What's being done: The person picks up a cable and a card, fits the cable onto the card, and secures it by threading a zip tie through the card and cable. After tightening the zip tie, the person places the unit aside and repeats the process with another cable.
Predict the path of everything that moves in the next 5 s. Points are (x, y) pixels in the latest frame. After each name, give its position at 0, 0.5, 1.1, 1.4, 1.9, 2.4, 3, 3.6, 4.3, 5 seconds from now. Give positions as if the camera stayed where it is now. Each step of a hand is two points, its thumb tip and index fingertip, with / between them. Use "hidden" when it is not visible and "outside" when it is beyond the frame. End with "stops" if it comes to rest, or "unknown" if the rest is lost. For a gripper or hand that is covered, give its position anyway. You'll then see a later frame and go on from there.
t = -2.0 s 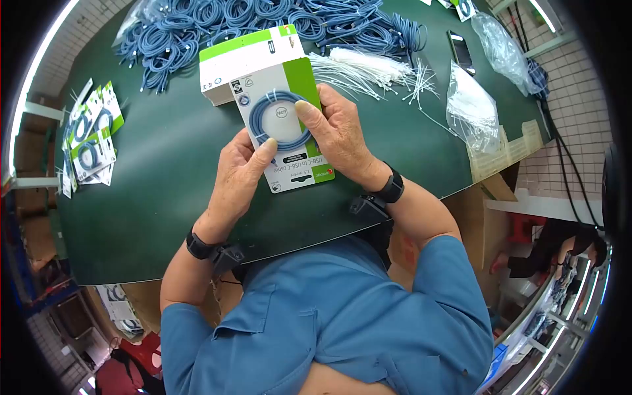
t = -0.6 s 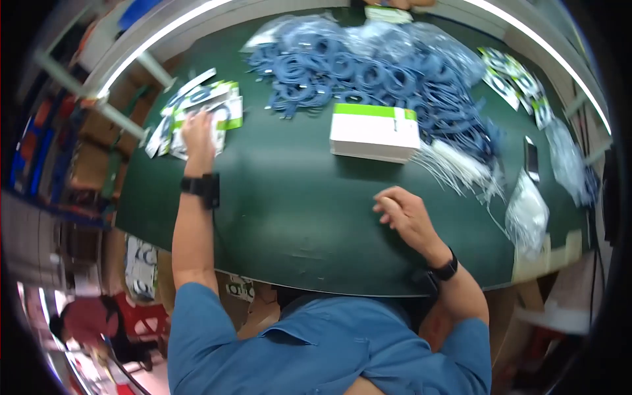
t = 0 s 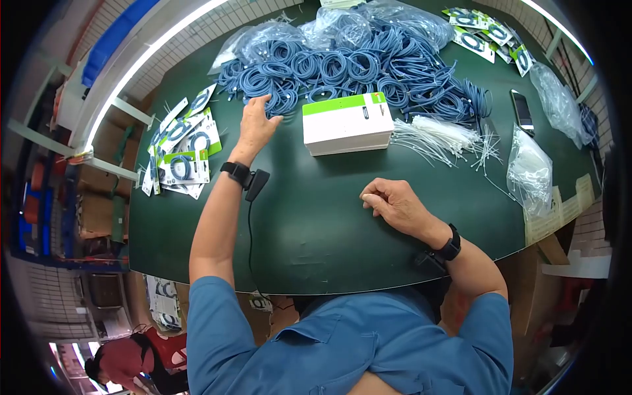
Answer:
coiled blue cable: (256, 84) (252, 86) (226, 68) (295, 126) (366, 189) (361, 187) (372, 180) (364, 186) (362, 186) (350, 195)
left hand: (276, 112)/(267, 95) (257, 106)/(244, 99) (239, 89)/(245, 85) (292, 137)/(286, 123) (354, 208)/(362, 204) (331, 193)/(334, 179) (362, 185)/(362, 177) (354, 187)/(355, 171) (349, 180)/(347, 157) (351, 181)/(352, 174)
right hand: (365, 197)/(364, 200) (367, 197)/(366, 200) (366, 196)/(366, 199) (370, 189)/(366, 193) (384, 191)/(370, 187) (384, 197)/(373, 187) (378, 199)/(376, 191) (374, 189)/(371, 182) (372, 193)/(361, 188) (361, 193)/(355, 195)

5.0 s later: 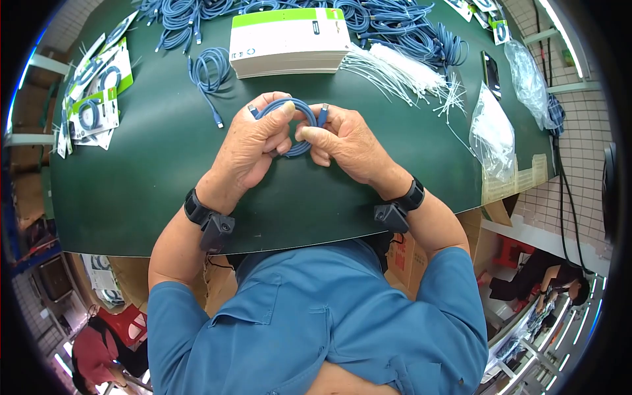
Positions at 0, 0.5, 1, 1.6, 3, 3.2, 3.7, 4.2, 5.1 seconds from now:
coiled blue cable: (289, 126) (309, 104) (299, 120) (295, 133) (303, 146) (302, 148) (305, 124) (325, 99) (324, 102)
left hand: (291, 107)/(292, 100) (264, 88)/(300, 79) (275, 89)/(296, 92) (293, 112)/(296, 92) (307, 139)/(312, 131) (308, 143)/(313, 137) (300, 114)/(289, 74) (355, 162)/(366, 96) (332, 140)/(339, 131)
right hand: (304, 124)/(294, 126) (337, 94)/(317, 98) (321, 102)/(308, 114) (302, 128)/(302, 145) (316, 134)/(322, 158) (314, 142)/(321, 161) (323, 120)/(329, 139) (357, 98)/(352, 125) (359, 133)/(359, 69)

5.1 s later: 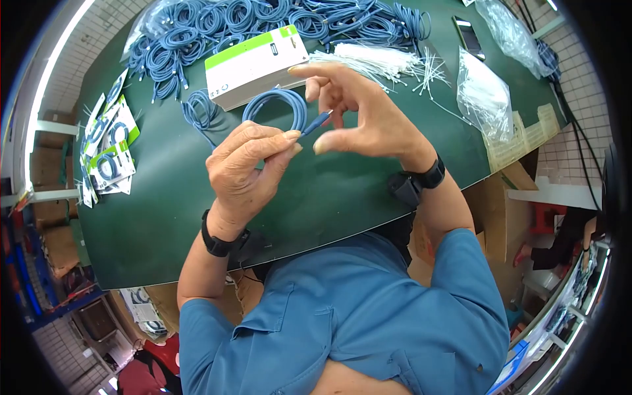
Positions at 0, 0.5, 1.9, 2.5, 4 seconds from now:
coiled blue cable: (275, 116) (286, 148) (299, 126) (327, 57) (289, 92)
green-white packaging card: (256, 60) (256, 60) (256, 60) (256, 60) (286, 145)
left hand: (295, 145)/(292, 136) (298, 177)/(305, 174) (310, 158)/(311, 151) (265, 86)/(254, 29) (275, 164)/(271, 156)
right hand: (314, 133)/(295, 79) (313, 174)/(292, 155) (323, 155)/(321, 142) (330, 89)/(331, 77) (290, 124)/(293, 114)

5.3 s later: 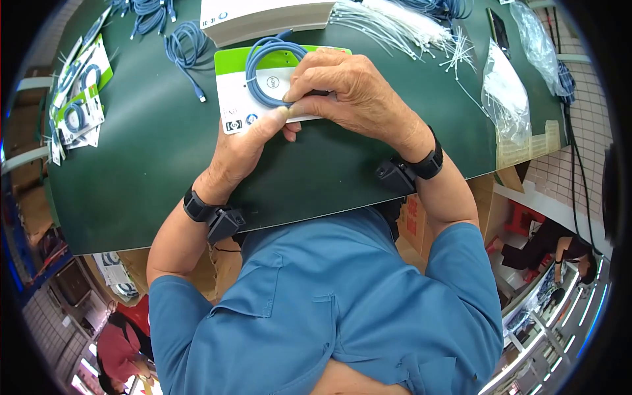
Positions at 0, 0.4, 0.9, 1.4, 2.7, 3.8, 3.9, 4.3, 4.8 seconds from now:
coiled blue cable: (278, 73) (262, 84) (261, 88) (263, 85) (262, 87) (278, 106) (273, 104) (309, 154) (370, 209)
green-white packaging card: (281, 87) (270, 97) (267, 104) (269, 97) (272, 91) (278, 93) (276, 93) (299, 130) (332, 175)
white zip tie: hidden hidden hidden hidden (352, 19) (357, 12) (360, 11) (351, 24) (352, 70)
left hand: (281, 106)/(289, 91) (259, 90)/(267, 93) (255, 91)/(263, 87) (258, 94)/(260, 88) (257, 95)/(255, 84) (265, 121)/(256, 103) (261, 115)/(249, 98) (283, 140)/(280, 111) (302, 181)/(323, 155)
right hand: (296, 111)/(295, 97) (279, 120)/(272, 104) (283, 125)/(270, 108) (280, 125)/(269, 110) (354, 27)/(361, 21) (363, 23)/(361, 15) (366, 22)/(362, 12) (360, 29)/(354, 18) (357, 66)/(351, 52)

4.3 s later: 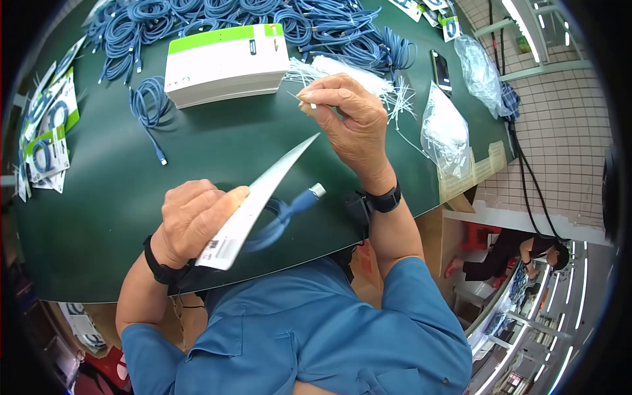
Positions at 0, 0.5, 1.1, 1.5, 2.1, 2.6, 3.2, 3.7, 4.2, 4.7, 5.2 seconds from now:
coiled blue cable: (265, 223) (321, 265) (334, 265) (334, 264) (338, 262) (305, 240) (235, 95) (240, 97) (242, 97) (253, 103) (257, 105)
green-white packaging card: (255, 202) (285, 239) (287, 251) (287, 252) (286, 257) (276, 224) (254, 99) (250, 94) (253, 94) (256, 104) (259, 110)
white zip tie: (300, 100) (300, 150) (284, 191) (280, 192) (282, 218) (268, 179) (254, 157) (249, 171) (245, 170) (256, 145) (242, 151)
left hand: (241, 210)/(239, 188) (260, 245)/(277, 225) (269, 254)/(291, 237) (267, 254)/(289, 237) (265, 254)/(282, 236) (265, 223)/(269, 200) (228, 101)/(222, 83) (228, 102)/(229, 94) (235, 120)/(237, 96) (247, 120)/(246, 107) (247, 117)/(243, 103)
right hand: (308, 103)/(303, 94) (304, 145)/(299, 135) (285, 190)/(283, 180) (279, 194)/(278, 183) (287, 227)/(283, 218) (302, 140)/(302, 116) (272, 150)/(260, 150) (259, 171)/(250, 170) (257, 160)/(252, 159) (262, 138)/(266, 134) (258, 149)/(260, 146)

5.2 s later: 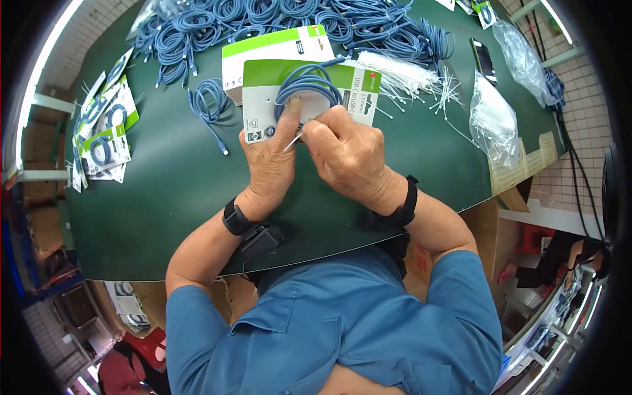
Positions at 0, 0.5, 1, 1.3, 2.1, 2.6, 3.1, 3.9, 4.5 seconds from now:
coiled blue cable: (308, 97) (309, 94) (297, 89) (297, 90) (299, 94) (301, 97) (307, 102) stops
green-white packaging card: (310, 101) (310, 99) (299, 88) (298, 89) (302, 91) (305, 94) (310, 99) (300, 95) (302, 96)
white zip tie: (297, 137) (305, 133) (302, 158) (300, 163) (299, 168) (308, 162) (309, 119) (312, 138) (313, 140)
left hand: (300, 107)/(296, 96) (297, 116)/(288, 90) (286, 108)/(282, 83) (283, 93)/(269, 77) (288, 92)/(279, 77) (290, 97)/(273, 78) (297, 101)/(294, 93) (297, 105)/(293, 97) (299, 108)/(297, 97)
right hand: (311, 135)/(313, 132) (313, 133)/(317, 128) (308, 147)/(305, 141) (306, 150)/(303, 144) (304, 166)/(298, 162) (306, 148)/(309, 147) (320, 111)/(313, 104) (323, 137)/(309, 137) (317, 134)/(312, 131)

